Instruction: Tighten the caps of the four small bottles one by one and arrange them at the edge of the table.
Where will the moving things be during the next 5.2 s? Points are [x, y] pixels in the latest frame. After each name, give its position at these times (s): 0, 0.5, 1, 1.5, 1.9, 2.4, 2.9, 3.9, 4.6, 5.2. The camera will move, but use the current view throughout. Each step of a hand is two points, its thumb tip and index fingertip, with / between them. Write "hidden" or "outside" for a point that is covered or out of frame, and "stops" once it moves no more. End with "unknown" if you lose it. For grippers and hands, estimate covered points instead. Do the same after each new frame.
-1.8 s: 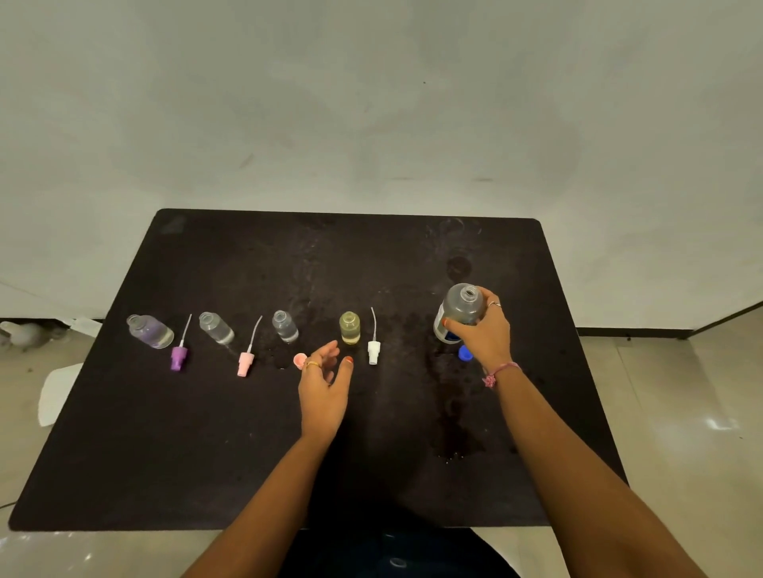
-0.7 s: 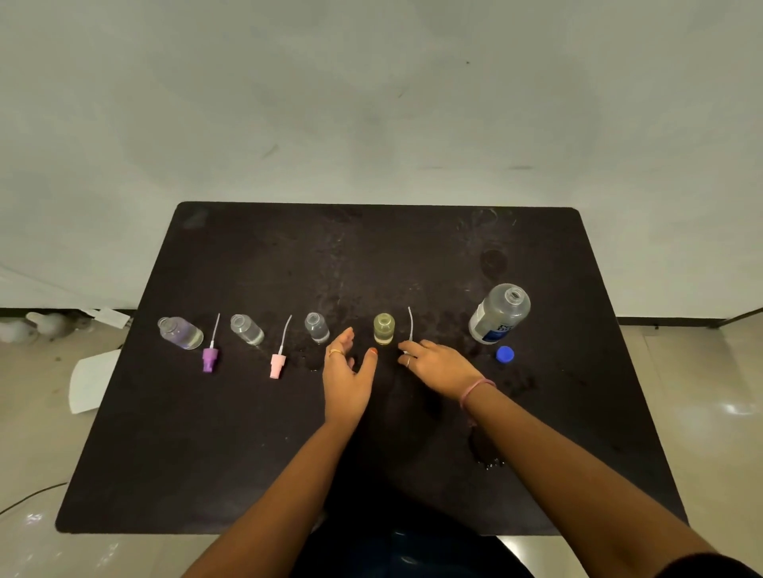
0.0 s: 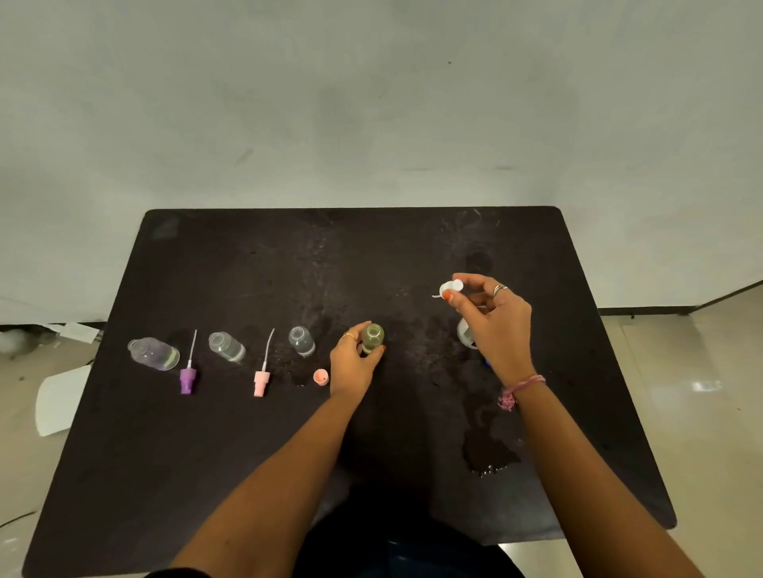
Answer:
small yellowish bottle: [372, 338] [375, 314] [396, 239] [407, 196] [420, 176] [425, 170] [431, 185] [426, 197] [415, 206] [409, 202]
white spray pump: [451, 288] [468, 237] [525, 93] outside [485, 32] [454, 76] [460, 96] [457, 118] [438, 133] [426, 135]
left hand: [378, 352]/[369, 327] [389, 326]/[377, 297] [415, 251]/[390, 219] [431, 207]/[391, 167] [444, 190]/[405, 148] [450, 179]/[413, 138] [455, 189]/[414, 151] [451, 203]/[416, 166] [437, 211]/[399, 174] [431, 210]/[395, 179]
right hand: [447, 292]/[454, 278] [465, 237]/[474, 217] [520, 80]/[531, 61] outside [470, 6]/outside [424, 60]/[456, 49] [416, 82]/[455, 91] [403, 143]/[431, 127] [391, 165]/[427, 133] [388, 153]/[413, 120]

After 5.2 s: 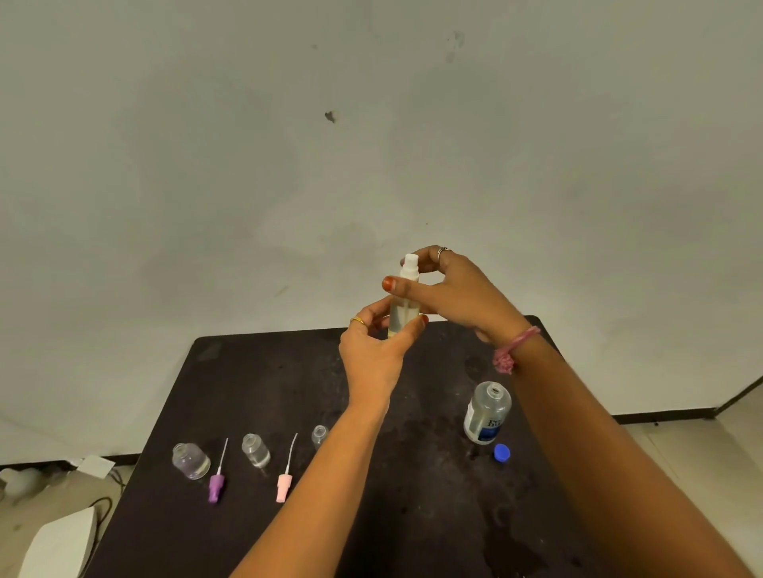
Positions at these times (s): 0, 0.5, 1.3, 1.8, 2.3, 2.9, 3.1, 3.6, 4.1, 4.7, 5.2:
small yellowish bottle: [404, 307] [403, 306] [414, 302] [401, 300] [387, 303] [339, 302] [331, 305] [339, 316] [346, 320] stops
white spray pump: [409, 268] [407, 266] [423, 255] [412, 256] [390, 261] [339, 276] [330, 281] [339, 302] [347, 307] stops
left hand: [419, 311]/[394, 294] [420, 310]/[395, 293] [400, 318]/[419, 314] [395, 321]/[403, 308] [386, 326]/[392, 310] [338, 320]/[345, 310] [332, 328]/[333, 316] [300, 343]/[298, 336] [297, 351]/[296, 342] [306, 386]/[304, 368] [316, 464]/[302, 427]
right hand: [388, 279]/[402, 261] [387, 272]/[407, 268] [412, 274]/[398, 263] [395, 263]/[400, 267] [372, 269]/[385, 268] [329, 311]/[345, 298] [325, 311]/[338, 300] [333, 322]/[345, 315] [342, 328]/[354, 320] [351, 383]/[350, 371] [336, 492]/[338, 465]

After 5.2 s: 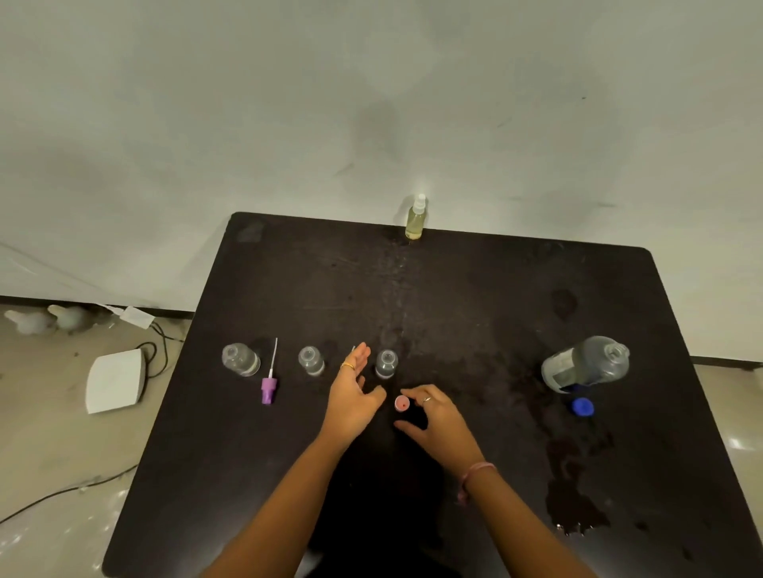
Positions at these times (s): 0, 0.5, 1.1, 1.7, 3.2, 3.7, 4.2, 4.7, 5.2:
small clear bottle: [386, 364] [385, 362] [403, 324] [418, 265] [431, 253] [425, 254] [424, 259] [424, 267] [404, 254]
pink screw cap: [402, 403] [426, 389] [453, 311] [464, 234] [462, 208] [451, 206] [446, 214] [447, 223] [423, 215]
left hand: [381, 392]/[364, 347] [396, 379]/[384, 347] [420, 336]/[405, 302] [440, 288]/[401, 242] [458, 267]/[419, 226] [454, 267]/[412, 226] [450, 271]/[409, 229] [451, 281]/[410, 237] [422, 264]/[395, 231]
right hand: [397, 420]/[399, 390] [419, 398]/[426, 382] [450, 324]/[448, 290] [470, 254]/[460, 205] [421, 233]/[446, 180] [424, 237]/[436, 156] [429, 238]/[422, 189] [426, 235]/[405, 205] [392, 230]/[418, 188]

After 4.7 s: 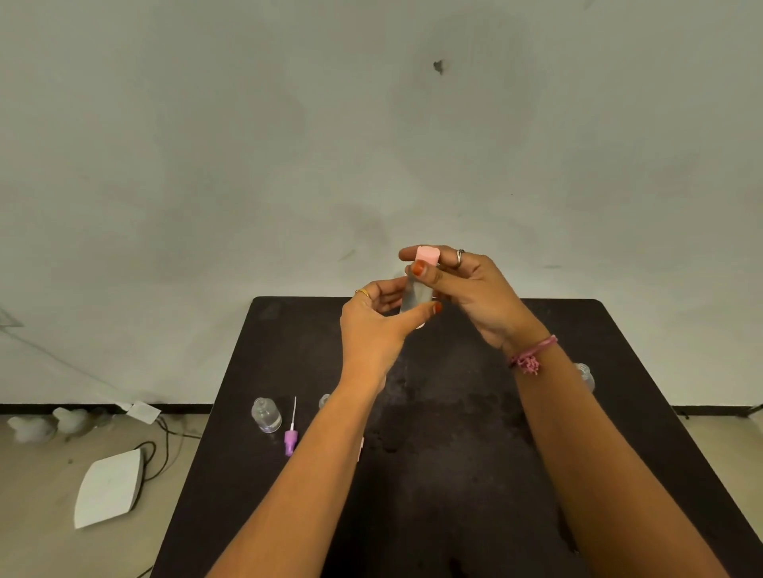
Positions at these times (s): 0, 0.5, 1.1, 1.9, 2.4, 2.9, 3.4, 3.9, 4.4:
small clear bottle: [417, 294] [403, 291] [393, 297] [383, 293] stops
pink screw cap: [427, 256] [413, 257] [399, 270] [385, 279] stops
pink spray pump: [359, 447] [359, 447] [359, 447] [359, 447] [359, 447] [359, 447] [359, 447] [361, 436] [410, 387]
left hand: [436, 299]/[406, 277] [416, 296]/[395, 277] [398, 317]/[380, 284] [329, 310]/[324, 301] [332, 316]/[330, 306] [327, 330]/[325, 317] [322, 395]/[315, 374] [324, 431]/[302, 409] [346, 423]/[321, 401]
right hand: [416, 266]/[402, 253] [395, 269]/[408, 246] [383, 295]/[402, 283] [377, 294]/[390, 289] [377, 292]/[389, 287] [377, 315]/[388, 306] [369, 425]/[357, 410] [362, 452]/[345, 446] [413, 397]/[407, 381]

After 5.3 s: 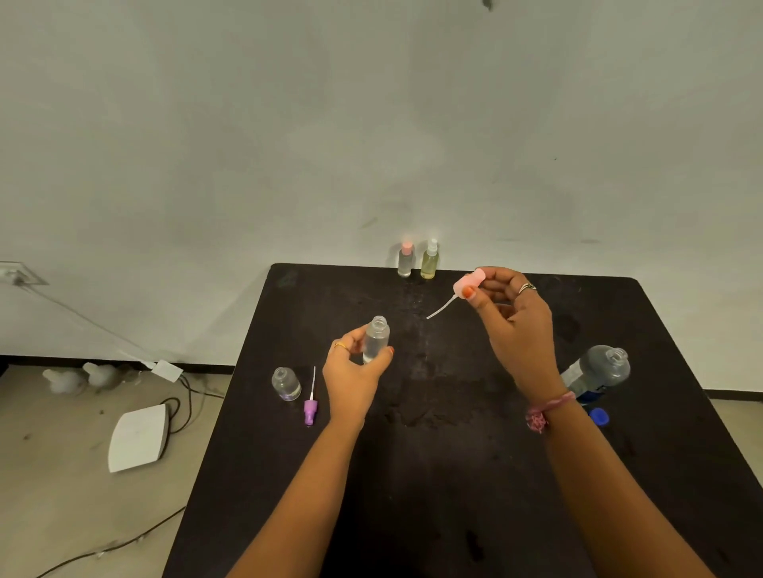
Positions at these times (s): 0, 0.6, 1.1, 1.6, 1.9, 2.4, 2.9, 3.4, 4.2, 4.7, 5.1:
small clear spray bottle: [376, 340] [403, 299] [409, 283] [421, 274] [428, 275] [428, 276] [425, 281] [431, 286] [427, 288] [410, 281] [401, 277]
pink spray pump: [469, 284] [494, 187] [443, 208] [434, 220] [447, 219] [446, 224] [439, 232] [447, 238] [440, 243] [419, 239] [407, 242]
left hand: [388, 349]/[371, 326] [421, 308]/[390, 277] [427, 297]/[396, 265] [439, 281]/[407, 251] [445, 284]/[416, 255] [445, 282]/[417, 254] [442, 286]/[411, 260] [447, 294]/[416, 268] [445, 297]/[416, 269] [423, 286]/[398, 262] [404, 296]/[387, 263]
right hand: [468, 289]/[477, 271] [492, 200]/[506, 164] [441, 219]/[439, 169] [430, 223]/[424, 201] [423, 227]/[435, 222] [420, 244]/[427, 211] [428, 254]/[420, 224] [436, 254]/[426, 234] [422, 254]/[411, 252] [403, 259]/[410, 233] [387, 285]/[409, 274]

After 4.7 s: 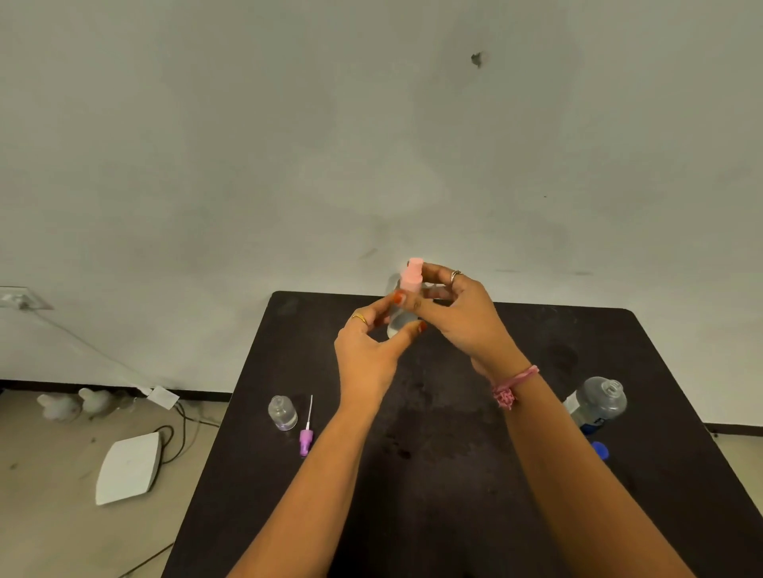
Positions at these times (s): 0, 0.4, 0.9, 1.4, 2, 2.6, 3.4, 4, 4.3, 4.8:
small clear spray bottle: [404, 313] [396, 308] [385, 301] [380, 292] stops
pink spray pump: [412, 274] [401, 275] [389, 273] [382, 274] stops
purple spray pump: [305, 441] [305, 441] [305, 441] [305, 441] [305, 441] [305, 441] [305, 441] [319, 434] [348, 407] [371, 388]
left hand: [417, 318]/[394, 294] [399, 327]/[383, 295] [385, 325]/[368, 288] [342, 303]/[335, 295] [338, 309]/[335, 299] [329, 308]/[326, 297] [261, 408]/[259, 394] [276, 434]/[253, 414] [299, 423]/[266, 404] [299, 419]/[279, 401]
right hand: [397, 292]/[404, 267] [382, 316]/[404, 306] [377, 304]/[392, 292] [374, 293]/[385, 292] [372, 292]/[378, 290] [373, 302]/[388, 295] [319, 436]/[304, 433] [324, 436]/[309, 431] [350, 411]/[338, 401] [370, 396]/[364, 379]

